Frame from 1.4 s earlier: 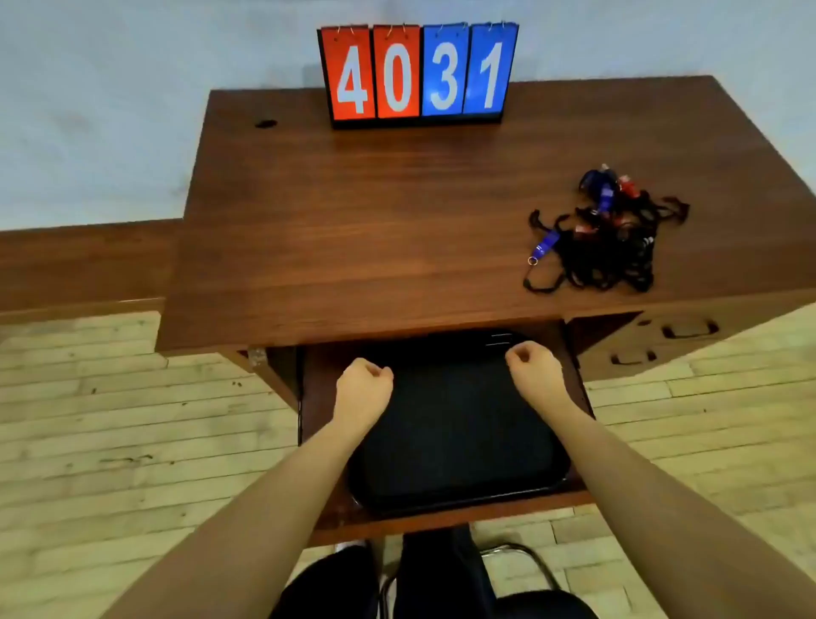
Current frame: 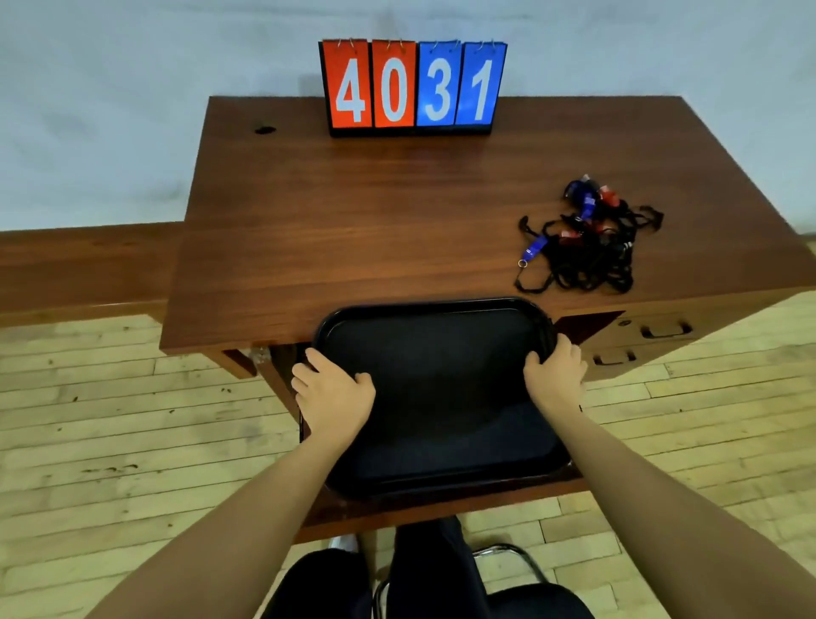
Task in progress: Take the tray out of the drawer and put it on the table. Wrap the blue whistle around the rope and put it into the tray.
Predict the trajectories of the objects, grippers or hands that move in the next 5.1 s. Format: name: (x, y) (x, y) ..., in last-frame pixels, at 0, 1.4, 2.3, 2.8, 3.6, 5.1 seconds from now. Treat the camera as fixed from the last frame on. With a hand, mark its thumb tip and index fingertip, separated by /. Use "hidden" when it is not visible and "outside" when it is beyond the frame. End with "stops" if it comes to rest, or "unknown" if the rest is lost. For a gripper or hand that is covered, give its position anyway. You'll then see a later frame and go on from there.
black plastic tray: (442, 393) (417, 264) (412, 272) stops
blue whistle with black cord: (534, 249) (534, 249) (528, 248) (505, 204) (413, 180) (436, 181)
left hand: (359, 377)/(307, 352) (353, 254)/(313, 231) (518, 247)/(513, 238) (501, 210)/(503, 196) (436, 184)/(430, 173) (428, 189)/(424, 179)
right hand: (534, 352)/(560, 336) (485, 235)/(504, 226) (531, 248)/(526, 237) (506, 211)/(508, 188) (468, 166)/(448, 164) (433, 216)/(427, 209)

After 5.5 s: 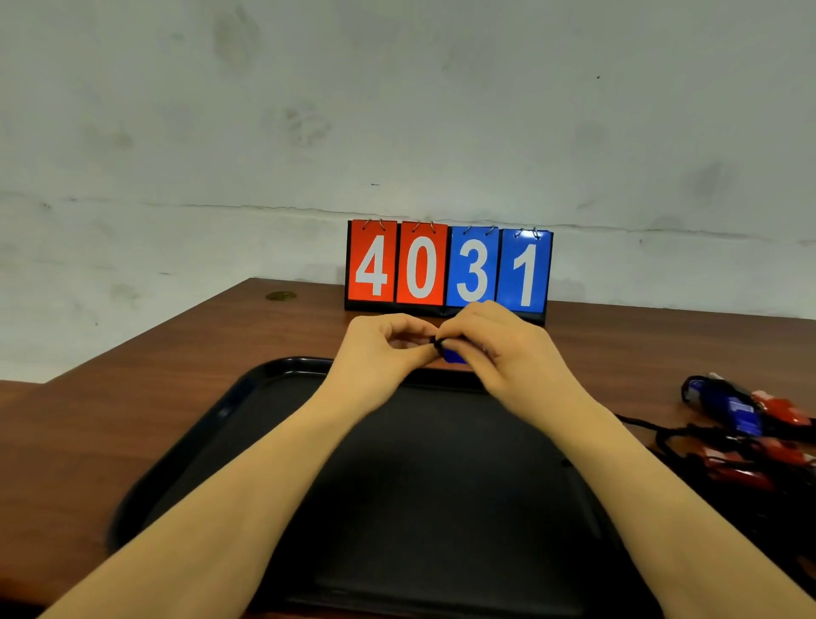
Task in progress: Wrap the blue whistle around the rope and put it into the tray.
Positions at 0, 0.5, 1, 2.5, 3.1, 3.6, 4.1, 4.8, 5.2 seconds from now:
blue whistle with black cord: (450, 351) (482, 381) (452, 311) (479, 361) (446, 323) (445, 338) (471, 364) (448, 324) (437, 322)
left hand: (441, 348)/(448, 328) (459, 375)/(462, 351) (430, 328)/(429, 310) (447, 358)/(458, 345) (422, 330)/(424, 312) (426, 339)/(435, 322) (444, 360)/(456, 342) (422, 336)/(423, 316) (411, 328)/(415, 309)
right hand: (447, 343)/(435, 334) (466, 326)/(462, 315) (443, 351)/(430, 348) (473, 328)/(469, 321) (443, 354)/(439, 367) (463, 330)/(452, 319) (475, 328)/(469, 318) (443, 355)/(439, 371) (443, 343)/(430, 331)

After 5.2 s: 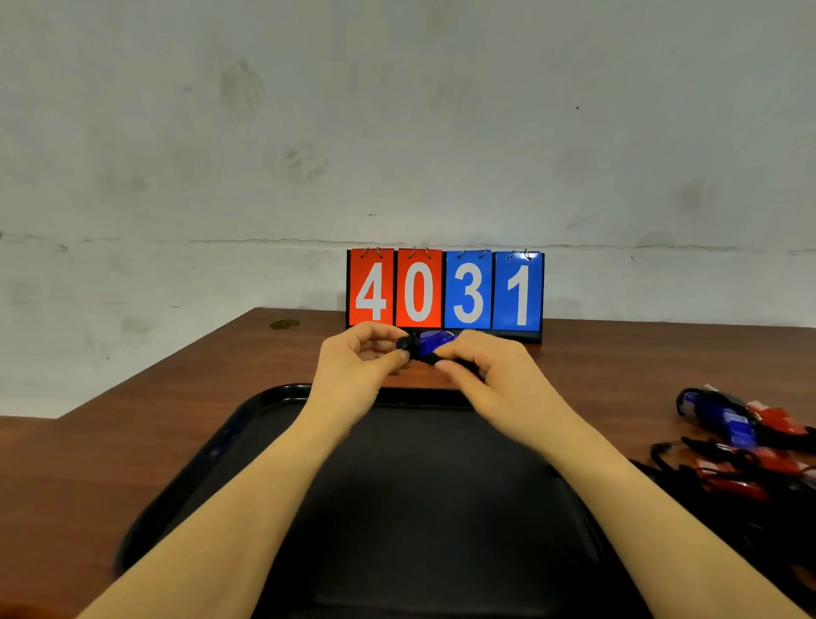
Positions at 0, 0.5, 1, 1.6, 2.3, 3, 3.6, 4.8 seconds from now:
blue whistle with black cord: (430, 345) (422, 326) (448, 336) (440, 325) (426, 338) (451, 359) (437, 321) (421, 334)
left hand: (406, 351)/(408, 332) (407, 327)/(412, 309) (425, 337)/(434, 319) (418, 343)/(417, 322) (411, 343)/(415, 326) (426, 363)/(431, 349) (418, 344)/(413, 326) (435, 342)/(425, 292)
right hand: (435, 364)/(423, 354) (433, 312)/(424, 310) (450, 313)/(446, 305) (449, 336)/(439, 344) (445, 338)/(435, 330) (455, 335)/(449, 330) (459, 325)/(448, 310) (441, 347)/(431, 331)

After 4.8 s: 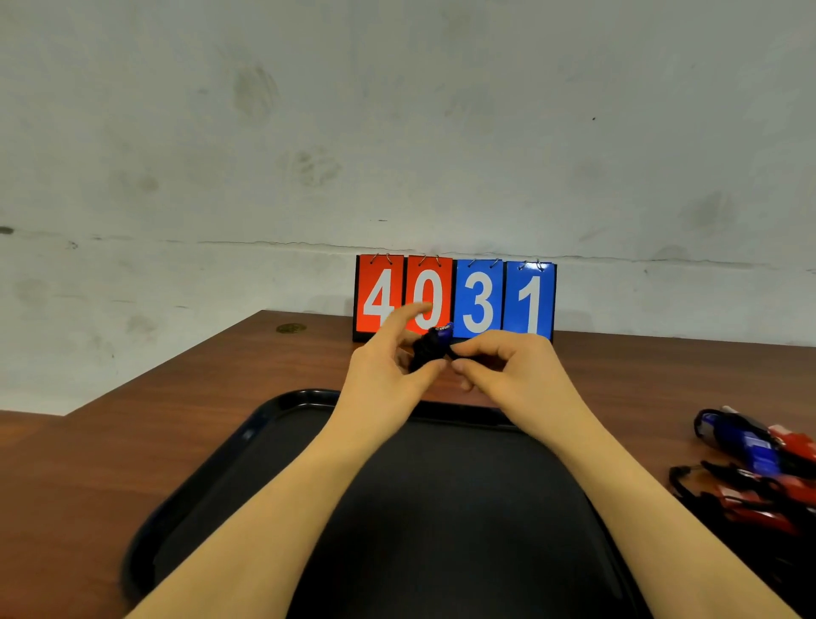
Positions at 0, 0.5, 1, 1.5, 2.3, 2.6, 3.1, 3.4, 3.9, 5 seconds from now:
blue whistle with black cord: (433, 346) (432, 361) (439, 367) (456, 362) (447, 346) (444, 345) (440, 342) (442, 352) (438, 362) (439, 376)
left hand: (447, 355)/(439, 303) (447, 367)/(447, 338) (449, 378)/(451, 341) (459, 375)/(471, 345) (463, 352)/(460, 328) (461, 346)/(463, 307) (441, 339)/(459, 315) (447, 343)/(471, 333) (457, 364)/(472, 350) (463, 386)/(460, 362)
right hand: (454, 360)/(444, 343) (456, 363)/(446, 349) (460, 354)/(449, 344) (469, 343)/(463, 335) (469, 337)/(460, 333) (469, 336)/(462, 330) (460, 346)/(450, 328) (464, 344)/(461, 335) (456, 354)/(455, 345) (460, 380)/(461, 373)

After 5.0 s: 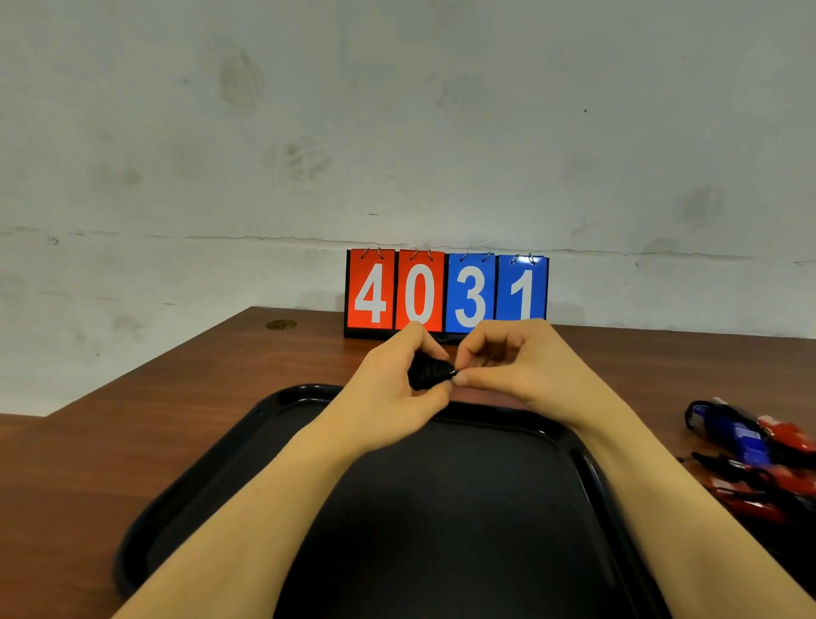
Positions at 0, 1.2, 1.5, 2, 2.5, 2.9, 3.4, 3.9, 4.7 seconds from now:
blue whistle with black cord: (431, 371) (429, 356) (428, 354) (440, 372) (430, 363) stops
left hand: (456, 381)/(452, 356) (453, 359)/(455, 344) (451, 357)/(452, 340) (460, 389)/(461, 353) (455, 368)/(449, 352) (454, 378)/(453, 354) (451, 377)/(442, 345) (448, 375)/(440, 351) (442, 383)/(440, 353)
right hand: (452, 375)/(453, 368) (454, 360)/(453, 357) (452, 358)/(450, 356) (453, 383)/(460, 371) (451, 365)/(450, 365) (448, 382)/(455, 371) (450, 363)/(438, 351) (446, 356)/(440, 355) (447, 361)/(445, 364)

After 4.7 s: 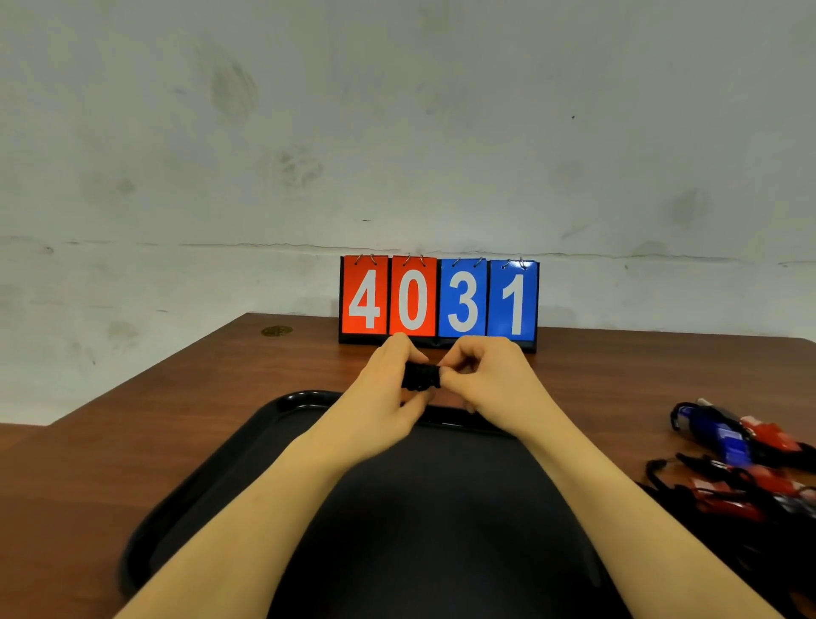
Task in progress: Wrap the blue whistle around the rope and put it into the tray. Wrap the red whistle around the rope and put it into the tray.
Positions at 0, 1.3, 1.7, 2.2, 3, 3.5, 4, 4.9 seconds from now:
blue whistle with black cord: (421, 376) (335, 405) (333, 403) (328, 400) (306, 405) stops
red whistle with black cord: (727, 500) (727, 500) (727, 500) (727, 500) (713, 485) (705, 476) (659, 420) (468, 334)
left hand: (432, 391)/(431, 361) (322, 412)/(326, 392) (314, 410)/(316, 374) (320, 402)/(321, 376) (593, 455)/(594, 449) (677, 478)/(665, 444) (652, 404)/(636, 402) (449, 321)/(449, 317)
right hand: (438, 369)/(436, 371) (352, 405)/(343, 397) (341, 412)/(338, 390) (368, 405)/(356, 407) (644, 464)/(630, 442) (715, 482)/(677, 458) (656, 425)/(631, 392) (514, 358)/(507, 365)

